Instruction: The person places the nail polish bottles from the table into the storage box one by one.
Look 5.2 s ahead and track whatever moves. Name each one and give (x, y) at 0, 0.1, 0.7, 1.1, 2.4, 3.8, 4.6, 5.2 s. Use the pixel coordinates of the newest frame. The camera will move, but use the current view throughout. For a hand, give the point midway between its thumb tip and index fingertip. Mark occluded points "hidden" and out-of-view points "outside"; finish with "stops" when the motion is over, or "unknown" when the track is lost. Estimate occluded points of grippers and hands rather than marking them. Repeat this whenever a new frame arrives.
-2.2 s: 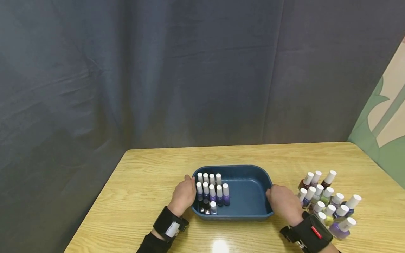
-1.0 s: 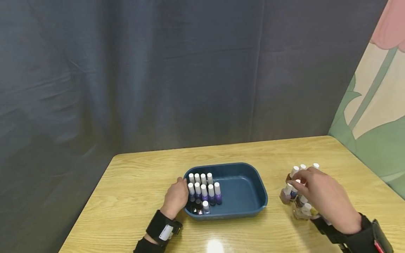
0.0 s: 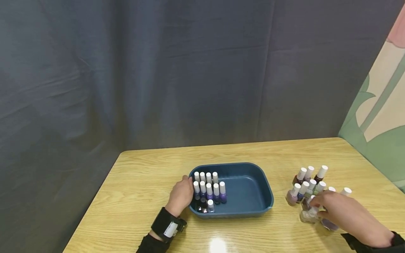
clear nail polish bottle: (309, 215) (309, 215) (293, 200) (253, 189) (218, 206) stops
right hand: (319, 215) (320, 215) (308, 198) (263, 189) (222, 206) (307, 190) (315, 202) (322, 196)

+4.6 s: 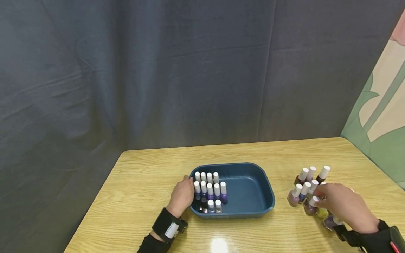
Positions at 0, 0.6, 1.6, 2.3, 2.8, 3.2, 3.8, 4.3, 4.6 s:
mauve nail polish bottle: (311, 205) (315, 201) (268, 192) (229, 203) (226, 206) stops
right hand: (317, 202) (324, 197) (276, 188) (233, 199) (230, 206) (229, 206) (229, 205) (248, 190) (276, 187)

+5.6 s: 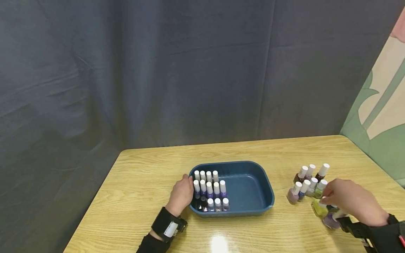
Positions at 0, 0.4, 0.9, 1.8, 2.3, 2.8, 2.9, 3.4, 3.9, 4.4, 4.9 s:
yellow nail polish bottle: (320, 207) (320, 207) (311, 200) (241, 202) (235, 204) stops
right hand: (326, 202) (326, 202) (319, 197) (245, 197) (237, 202) (238, 207) (238, 207) (246, 192) (295, 182) (300, 187) (299, 185)

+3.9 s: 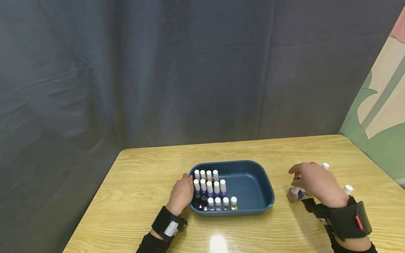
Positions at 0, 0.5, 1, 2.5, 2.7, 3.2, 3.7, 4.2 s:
dusty pink nail polish bottle: (293, 193) (293, 193) (292, 192) (237, 189) (233, 189) stops
right hand: (295, 181) (300, 186) (299, 184) (238, 187) (235, 187) stops

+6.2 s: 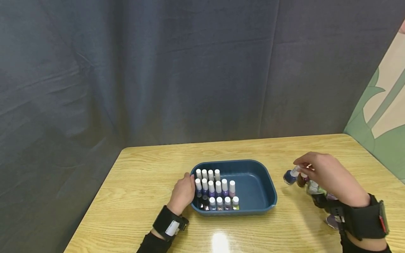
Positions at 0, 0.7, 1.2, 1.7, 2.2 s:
dark blue nail polish bottle: (292, 175) (254, 176) (245, 187) (239, 190) hidden
right hand: (301, 167) (260, 168) (247, 180) (242, 186) unknown

